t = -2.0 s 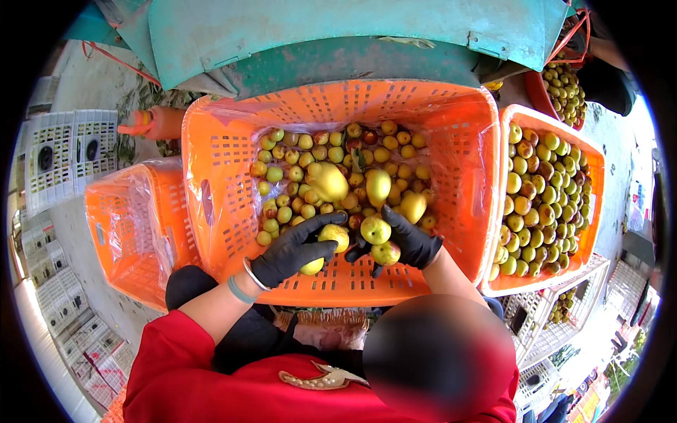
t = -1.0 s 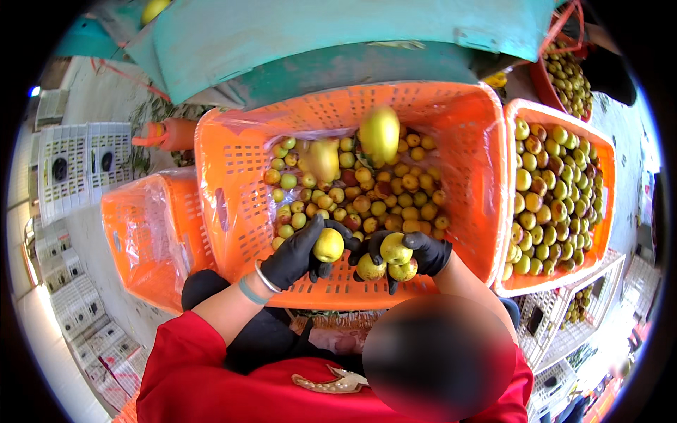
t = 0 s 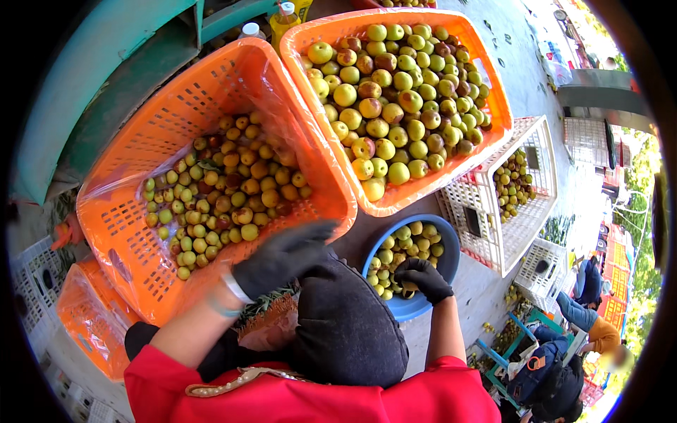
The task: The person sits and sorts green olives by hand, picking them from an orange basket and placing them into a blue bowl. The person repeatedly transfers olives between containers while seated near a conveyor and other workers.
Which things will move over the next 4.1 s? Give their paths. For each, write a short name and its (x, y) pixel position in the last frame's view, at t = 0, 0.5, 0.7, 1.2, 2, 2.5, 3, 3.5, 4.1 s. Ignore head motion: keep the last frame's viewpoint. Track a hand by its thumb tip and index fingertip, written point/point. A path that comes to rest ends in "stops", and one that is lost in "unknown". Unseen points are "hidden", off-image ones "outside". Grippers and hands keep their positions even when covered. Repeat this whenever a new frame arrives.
handful of green olives: hidden hidden hidden hidden hidden hidden (211, 269) (204, 226) (201, 270)
left hand: (319, 250)/(331, 230) (219, 273)/(222, 261) (226, 272)/(229, 259) (249, 242)/(247, 232) (206, 268)/(204, 266) (247, 226)/(246, 211) (218, 276)/(212, 261) (215, 236)/(208, 230) (210, 256)/(215, 257)
right hand: (400, 275)/(394, 270) (363, 255)/(365, 254) (343, 244)/(345, 239) (314, 232)/(322, 230) (301, 212)/(299, 198) (277, 182)/(278, 183) (285, 207)/(282, 197) (289, 202)/(288, 181) (284, 232)/(278, 215)

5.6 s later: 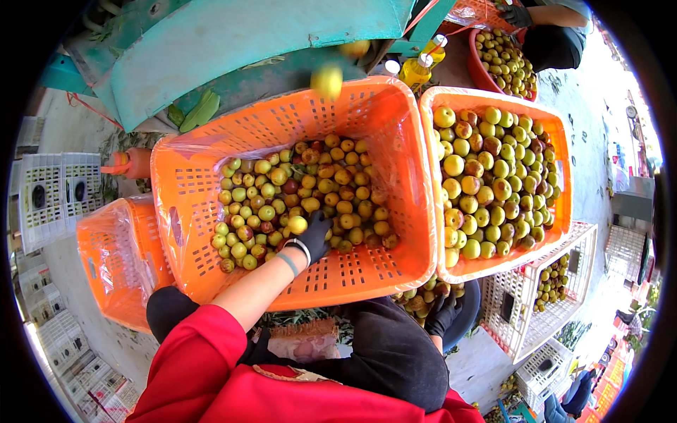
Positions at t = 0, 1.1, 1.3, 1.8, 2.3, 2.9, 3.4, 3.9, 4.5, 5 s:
handful of green and reddish olives: hidden hidden (316, 248) (277, 267) (262, 235) (202, 214) (226, 238) (252, 261) (208, 217) (223, 219)
left hand: (329, 242)/(330, 224) (352, 233)/(351, 228) (321, 256)/(320, 243) (286, 280)/(289, 254) (272, 247)/(267, 221) (197, 190)/(184, 181) (317, 226)/(324, 218) (263, 273)/(255, 262) (216, 199)/(221, 200) (233, 195)/(236, 188)
right hand: (439, 294)/(455, 292) (455, 291)/(446, 289) (465, 297)/(465, 292) (372, 215)/(374, 208) (380, 229)/(382, 220) (354, 235)/(351, 231) (351, 221)/(342, 206) (370, 210)/(369, 206) (367, 221)/(368, 216) (377, 225)/(386, 226)

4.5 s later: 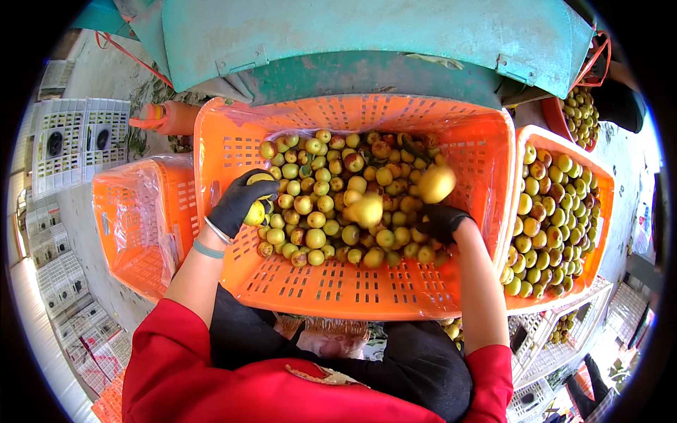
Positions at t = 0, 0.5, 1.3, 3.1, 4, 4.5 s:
handful of green and reddish olives: (257, 201) (271, 203) (283, 251) hidden hidden hidden
left hand: (271, 182)/(275, 183) (288, 179)/(291, 170) (269, 215)/(311, 232) (417, 274)/(415, 259) (341, 208)/(361, 190) (318, 174)/(314, 151)
right hand: (419, 230)/(420, 224) (429, 237)/(436, 239) (373, 229)/(381, 211) (542, 305)/(551, 296) (426, 213)/(429, 214) (409, 177)/(400, 154)

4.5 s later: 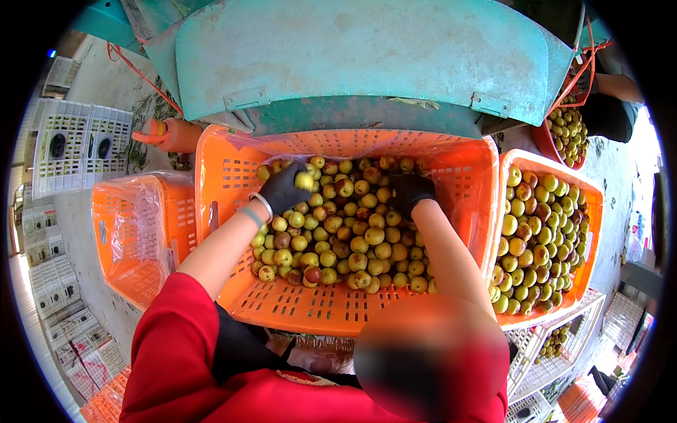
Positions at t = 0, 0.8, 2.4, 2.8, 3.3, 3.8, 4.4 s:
handful of green olives: (304, 181) (254, 227) (310, 293) (328, 297) (396, 305) hidden hidden
handful of green olives: hidden hidden (378, 293) (406, 257) (443, 318) hidden hidden
left hand: (310, 198)/(306, 176) (261, 221)/(268, 209) (312, 309)/(323, 296) (329, 317)/(339, 299) (398, 289)/(420, 298) (456, 366)/(464, 356) (320, 293)/(314, 280)
right hand: (397, 201)/(389, 179) (357, 210)/(352, 202) (372, 304)/(374, 290) (402, 268)/(405, 249) (431, 338)/(430, 312) (470, 330)/(478, 331) (525, 334)/(537, 330)

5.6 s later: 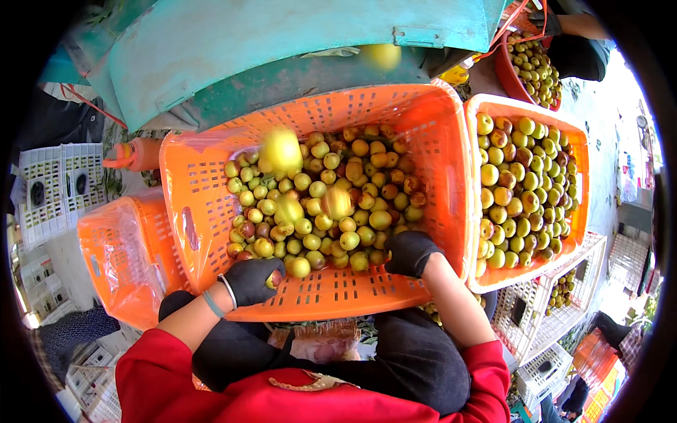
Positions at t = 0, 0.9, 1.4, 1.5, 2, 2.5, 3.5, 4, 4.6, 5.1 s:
handful of blemished olives: (274, 279) (250, 176) (275, 230) (271, 256) (282, 276) (295, 267) hidden hidden hidden hidden
handful of green olives: hidden (393, 245) (396, 244) (401, 238) (402, 216) (406, 239) hidden hidden hidden hidden
left hand: (277, 294)/(279, 278) (265, 182)/(255, 176) (300, 231)/(290, 231) (289, 235)/(289, 248) (262, 233)/(320, 254) (275, 238)/(316, 247) (381, 273)/(388, 260) (347, 250)/(351, 236) (232, 217)/(240, 190) (291, 274)/(260, 242)
right hand: (387, 266)/(393, 254) (378, 257)/(390, 238) (386, 257)/(393, 241) (393, 249)/(397, 228) (393, 230)/(394, 204) (430, 196)/(383, 231) (476, 292)/(490, 289) (473, 240)/(494, 216) (384, 203)/(380, 192) (563, 258)/(571, 251)

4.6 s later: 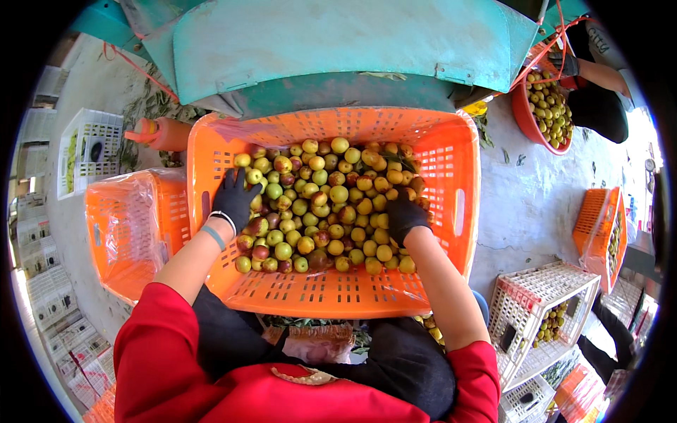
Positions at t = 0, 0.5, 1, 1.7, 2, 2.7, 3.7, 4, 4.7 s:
handful of green olives: hidden hidden hidden hidden hidden (313, 247) (332, 206) (325, 235) (267, 274)
left hand: (246, 210)/(259, 185) (295, 274)/(269, 239) (290, 193)/(287, 175) (411, 287)/(415, 257) (369, 218)/(373, 203) (319, 251)/(323, 248) (342, 217)/(332, 204) (333, 247)/(324, 237) (282, 258)/(286, 278)
right hand: (395, 219)/(392, 207) (557, 291)/(566, 285) (537, 326)/(544, 326) (402, 286)/(403, 266) (554, 322)/(558, 324) (408, 196)/(407, 192) (405, 213)/(409, 202) (402, 214)/(404, 205) (404, 283)/(406, 280)

